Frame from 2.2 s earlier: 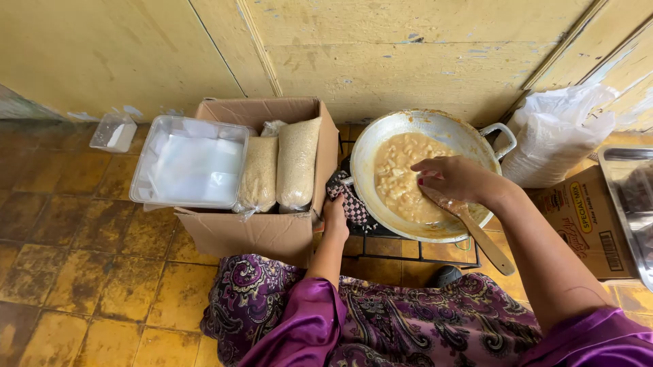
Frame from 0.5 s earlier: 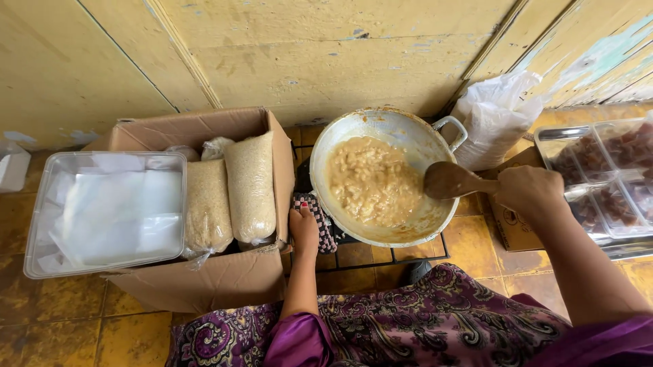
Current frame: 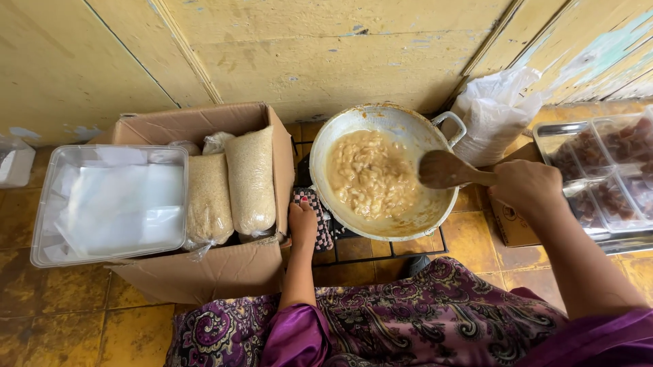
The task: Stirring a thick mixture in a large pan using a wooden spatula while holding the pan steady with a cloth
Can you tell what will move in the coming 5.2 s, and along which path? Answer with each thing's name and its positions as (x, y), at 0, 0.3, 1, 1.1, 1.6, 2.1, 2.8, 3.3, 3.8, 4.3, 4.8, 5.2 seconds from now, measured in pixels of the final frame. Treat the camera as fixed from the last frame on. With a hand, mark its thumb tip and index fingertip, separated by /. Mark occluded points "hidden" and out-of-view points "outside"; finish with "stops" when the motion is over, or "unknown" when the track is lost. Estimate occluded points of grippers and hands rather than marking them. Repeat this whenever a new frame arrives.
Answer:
wooden spatula: (464, 173) (433, 183) (413, 202) (402, 195) (413, 186) (441, 171) (427, 164) (431, 175) (440, 184) (462, 197) (412, 182) (448, 185)
right hand: (493, 186)/(500, 184) (451, 199)/(453, 189) (422, 221)/(433, 217) (425, 209)/(427, 213) (432, 202)/(439, 203) (465, 189)/(463, 181) (463, 174)/(458, 171) (459, 191)/(455, 184) (462, 201)/(461, 196) (506, 209)/(502, 210) (438, 197)/(433, 207) (473, 193)/(487, 201)

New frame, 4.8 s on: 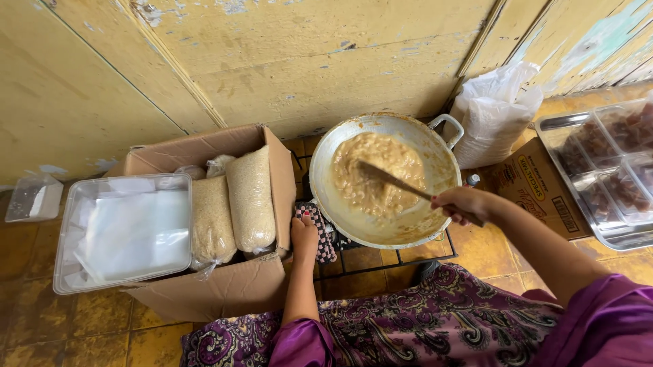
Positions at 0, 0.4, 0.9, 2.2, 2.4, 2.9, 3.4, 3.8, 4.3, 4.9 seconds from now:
wooden spatula: (410, 189) (444, 189) (442, 206) (383, 220) (356, 201) (351, 165) (359, 161) (349, 162) (345, 166) (447, 163)
right hand: (437, 202)/(433, 212) (470, 196)/(485, 202) (475, 204)/(483, 204) (409, 231)/(411, 240) (367, 216)/(369, 224) (343, 179)/(345, 190) (346, 172)/(348, 184) (337, 171)/(339, 182) (333, 172)/(333, 186) (466, 174)/(471, 178)

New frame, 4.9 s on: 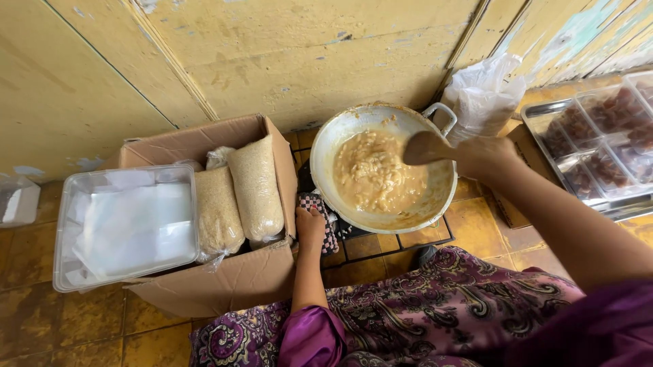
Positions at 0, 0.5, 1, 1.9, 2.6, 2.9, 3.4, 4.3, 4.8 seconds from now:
wooden spatula: (442, 151) (435, 141) (409, 129) (418, 129) (443, 139) (431, 136) (407, 134) (385, 135) (409, 122)
right hand: (460, 160)/(465, 165) (452, 158)/(456, 152) (438, 139)/(434, 133) (444, 131)/(445, 132) (462, 151)/(468, 152) (446, 146)/(452, 150) (434, 140)/(427, 136) (410, 137)/(402, 130) (440, 125)/(432, 123)

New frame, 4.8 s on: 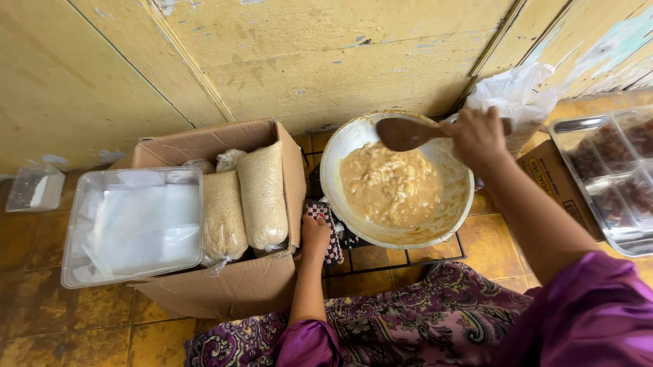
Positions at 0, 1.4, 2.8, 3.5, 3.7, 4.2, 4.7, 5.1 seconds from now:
wooden spatula: (425, 133) (476, 163) (470, 173) (488, 179) (459, 184) (472, 190) (480, 202) (469, 209)
right hand: (458, 138)/(450, 135) (496, 164)/(505, 169) (492, 158)/(491, 160) (510, 169)/(509, 162) (479, 176)/(478, 168) (496, 179)/(498, 164) (508, 190)/(507, 177) (499, 195)/(514, 192)

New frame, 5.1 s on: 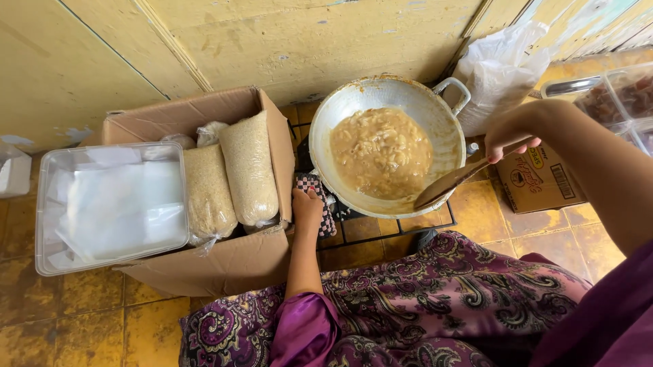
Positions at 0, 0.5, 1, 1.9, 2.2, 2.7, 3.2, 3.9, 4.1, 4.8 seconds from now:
wooden spatula: (461, 175) (452, 174) (456, 158) (475, 149) (473, 129) (456, 115) (416, 104) (387, 107) (397, 100) (417, 117)
right hand: (491, 160)/(506, 156) (483, 166)/(488, 162) (478, 160)/(479, 150) (497, 126)/(503, 130) (491, 122)/(500, 128) (484, 123)/(489, 127) (440, 111)/(436, 106) (415, 108)/(405, 101) (425, 105)/(416, 98) (438, 121)/(432, 118)

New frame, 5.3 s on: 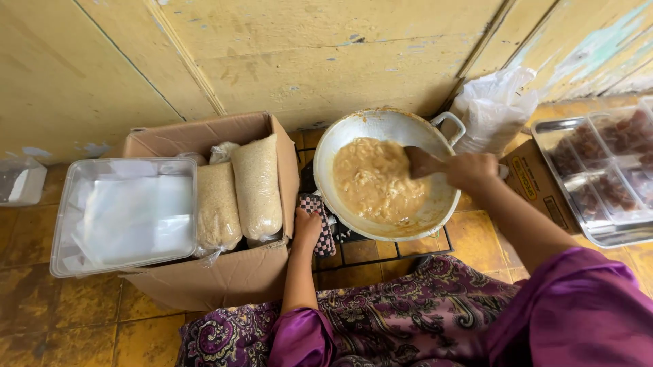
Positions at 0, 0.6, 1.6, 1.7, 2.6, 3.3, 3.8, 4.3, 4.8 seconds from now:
wooden spatula: (437, 165) (430, 179) (456, 211) (438, 213) (442, 191) (415, 200) (413, 215) (416, 224) (388, 188)
right hand: (456, 166)/(455, 173) (442, 186)/(445, 188) (491, 214)/(488, 214) (457, 221)/(458, 219) (474, 199)/(471, 196) (445, 206)/(439, 208) (438, 223)/(431, 217) (447, 233)/(437, 228) (408, 199)/(407, 196)

